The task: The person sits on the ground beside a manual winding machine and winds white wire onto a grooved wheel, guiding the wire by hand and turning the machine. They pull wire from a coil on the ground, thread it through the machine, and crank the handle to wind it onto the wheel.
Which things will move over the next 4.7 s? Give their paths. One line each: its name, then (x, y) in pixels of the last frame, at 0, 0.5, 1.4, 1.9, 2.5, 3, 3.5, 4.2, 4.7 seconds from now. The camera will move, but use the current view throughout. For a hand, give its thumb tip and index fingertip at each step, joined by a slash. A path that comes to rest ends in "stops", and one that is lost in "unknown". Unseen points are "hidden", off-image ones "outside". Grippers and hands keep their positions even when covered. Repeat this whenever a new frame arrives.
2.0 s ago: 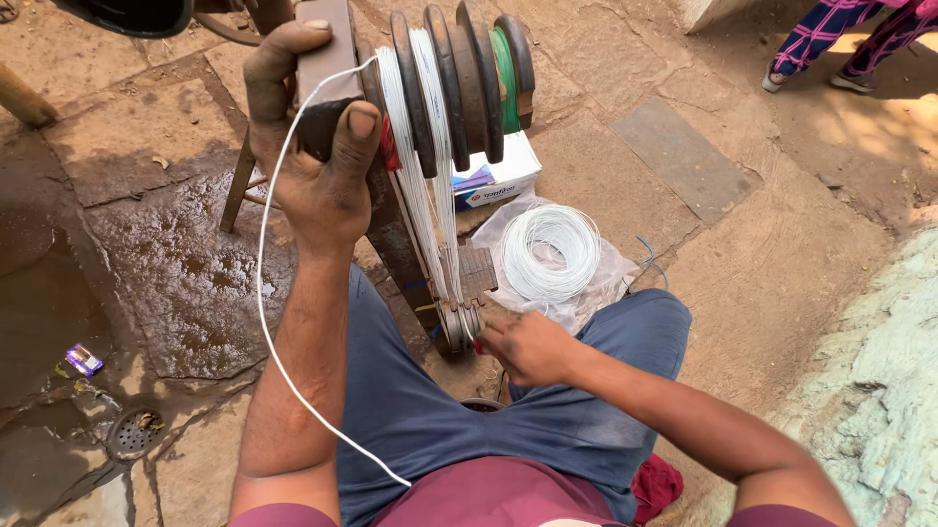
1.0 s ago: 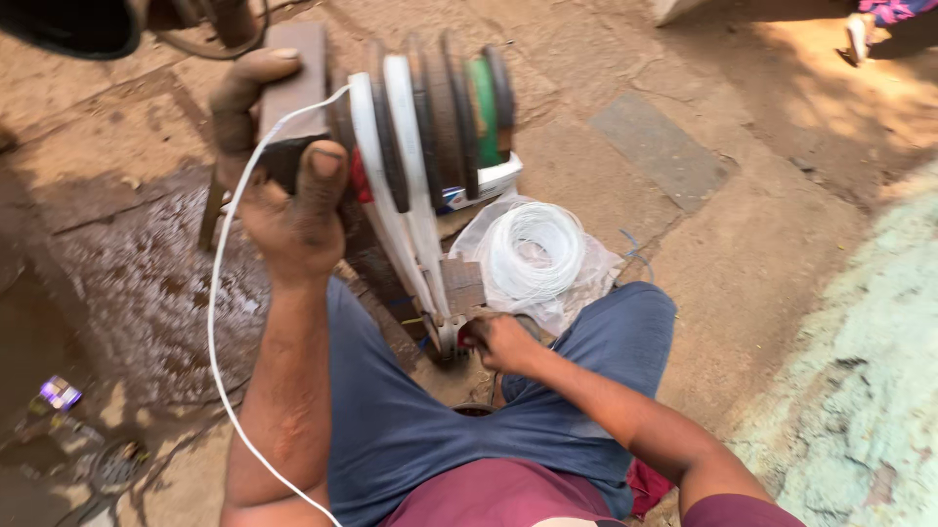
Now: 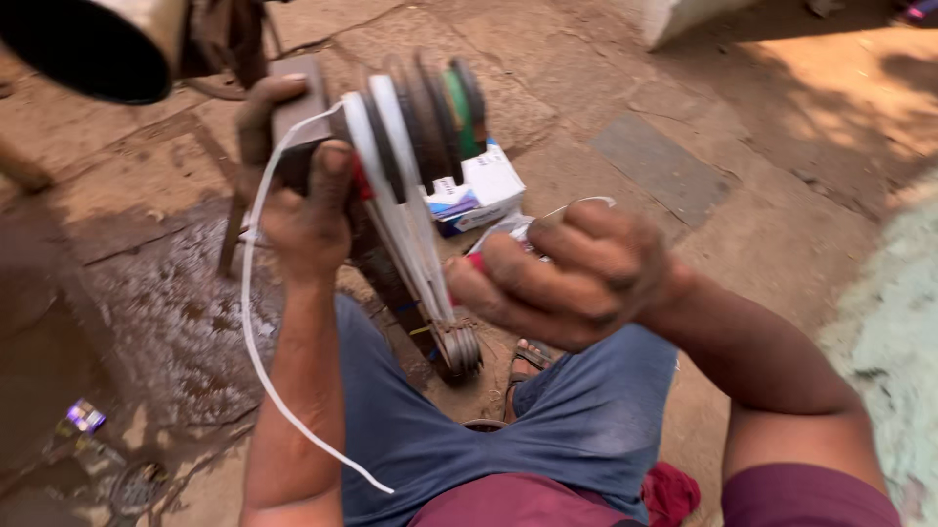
white wire: (416, 205) (455, 233) (456, 205) (447, 216) (455, 223) (431, 212) (447, 215) (422, 206) (445, 225)
small red wire guide: (472, 265) (449, 140) (430, 32) (487, 368) (484, 363) (482, 358) (421, 61) (482, 348) (415, 85)
left hand: (340, 157)/(291, 91) (372, 204)/(337, 114) (387, 179)/(355, 110) (373, 170)/(331, 94) (381, 195)/(344, 116) (356, 154)/(312, 83) (372, 188)/(336, 116) (341, 154)/(300, 83) (368, 208)/(335, 125)
right hand: (445, 284)/(443, 255) (459, 198)/(451, 182) (445, 73)/(435, 67) (494, 372)/(491, 363) (462, 208)/(450, 188) (509, 369)/(488, 346) (447, 70)/(430, 53) (512, 368)/(485, 340) (433, 84)/(426, 75)

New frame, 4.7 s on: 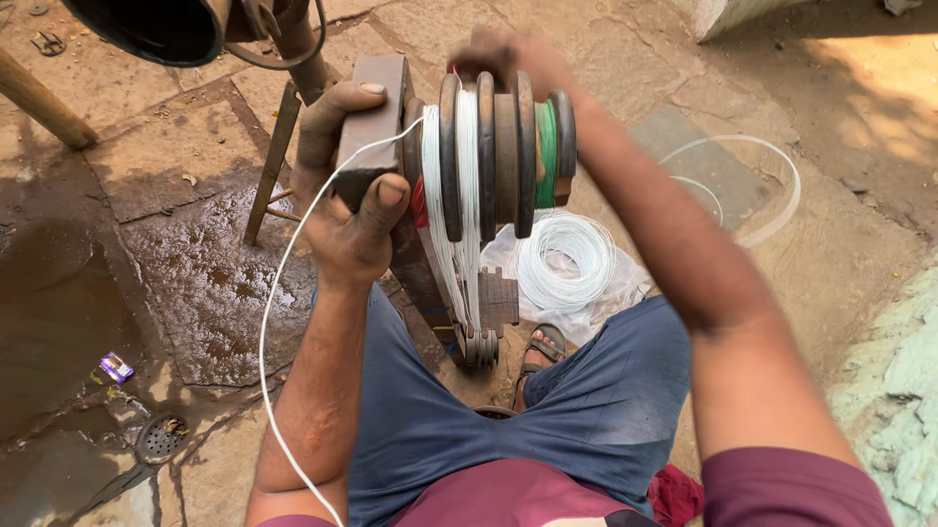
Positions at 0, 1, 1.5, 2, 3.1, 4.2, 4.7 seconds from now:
white wire: (469, 212) (467, 208) (467, 207) hidden (470, 193) (466, 198) (463, 196)
small red wire guide: (451, 67) (483, 278) (493, 351) hidden (449, 46) (447, 3) (498, 345)
left hand: (397, 194)/(370, 106) (403, 170)/(369, 93) (395, 176)/(351, 93) (401, 169)/(368, 95) (428, 186)/(367, 89) (429, 169)/(363, 103) (425, 140)/(357, 74)

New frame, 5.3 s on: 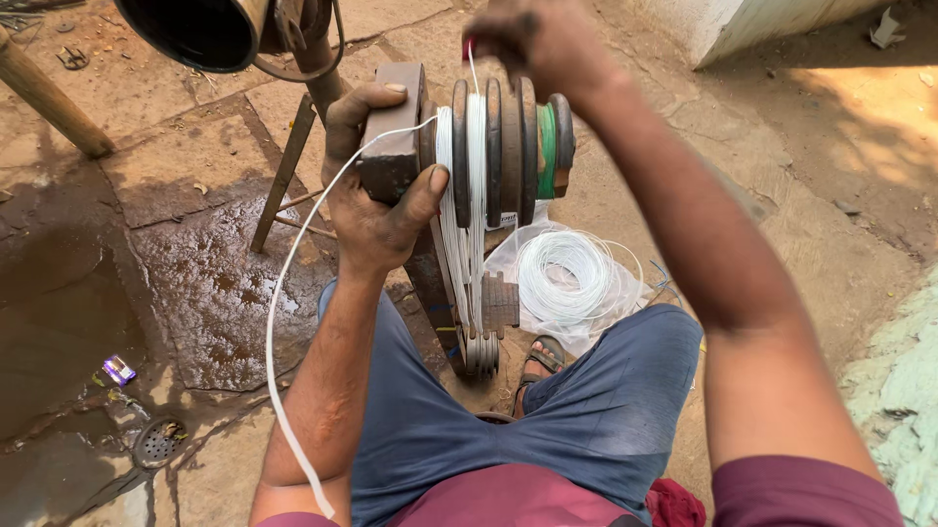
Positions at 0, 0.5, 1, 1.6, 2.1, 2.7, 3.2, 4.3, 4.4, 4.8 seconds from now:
white wire: (476, 212) (479, 212) (480, 208) (476, 201) (489, 211) (473, 200) (489, 219) (381, 232) (349, 254) (344, 260)
small red wire guide: (469, 48) (497, 368) (472, 44) (497, 363) (475, 64) (507, 354) (480, 314) (446, 264) (438, 271) (416, 283)
left hand: (450, 173)/(397, 106) (449, 160)/(390, 93) (454, 172)/(399, 106) (445, 146)/(390, 87) (461, 178)/(407, 109) (445, 137)/(390, 72) (457, 191)/(401, 121) (313, 209)/(296, 177) (258, 245)/(220, 217) (455, 331)/(450, 302)
right hand: (489, 49)/(484, 37) (507, 374)/(504, 369) (493, 39)/(470, 37) (513, 368)/(505, 358) (493, 107)/(478, 96) (537, 357)/(516, 335) (496, 162)/(488, 121) (452, 263)/(448, 257) (445, 269)/(440, 263) (427, 289)/(420, 274)

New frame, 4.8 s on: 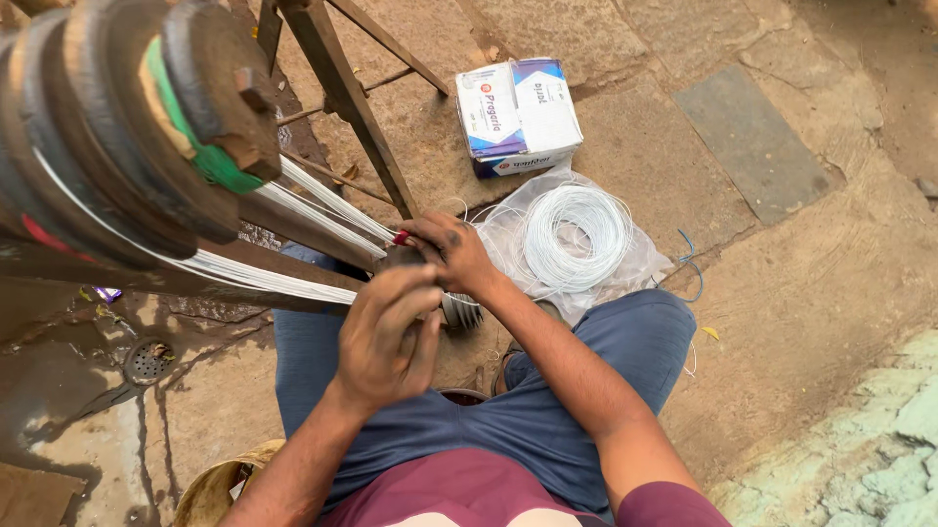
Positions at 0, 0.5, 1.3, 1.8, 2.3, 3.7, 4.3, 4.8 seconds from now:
white wire: (322, 205) (300, 200) (347, 202) (412, 145) hidden (451, 157) (474, 178) (452, 162)
small red wire guide: (402, 237) (424, 226) (453, 211) (493, 336) hidden hidden hidden (479, 348)
left hand: (423, 310)/(415, 283) (441, 253)/(444, 204) (175, 147)/(100, 82) (303, 44)/outside (354, 97)/outside (331, 95)/outside (377, 145)/(308, 37) (359, 107)/(273, 6)
right hand: (414, 245)/(407, 228) (451, 227)/(445, 212) (457, 215)/(453, 207) (503, 341)/(496, 323) unknown

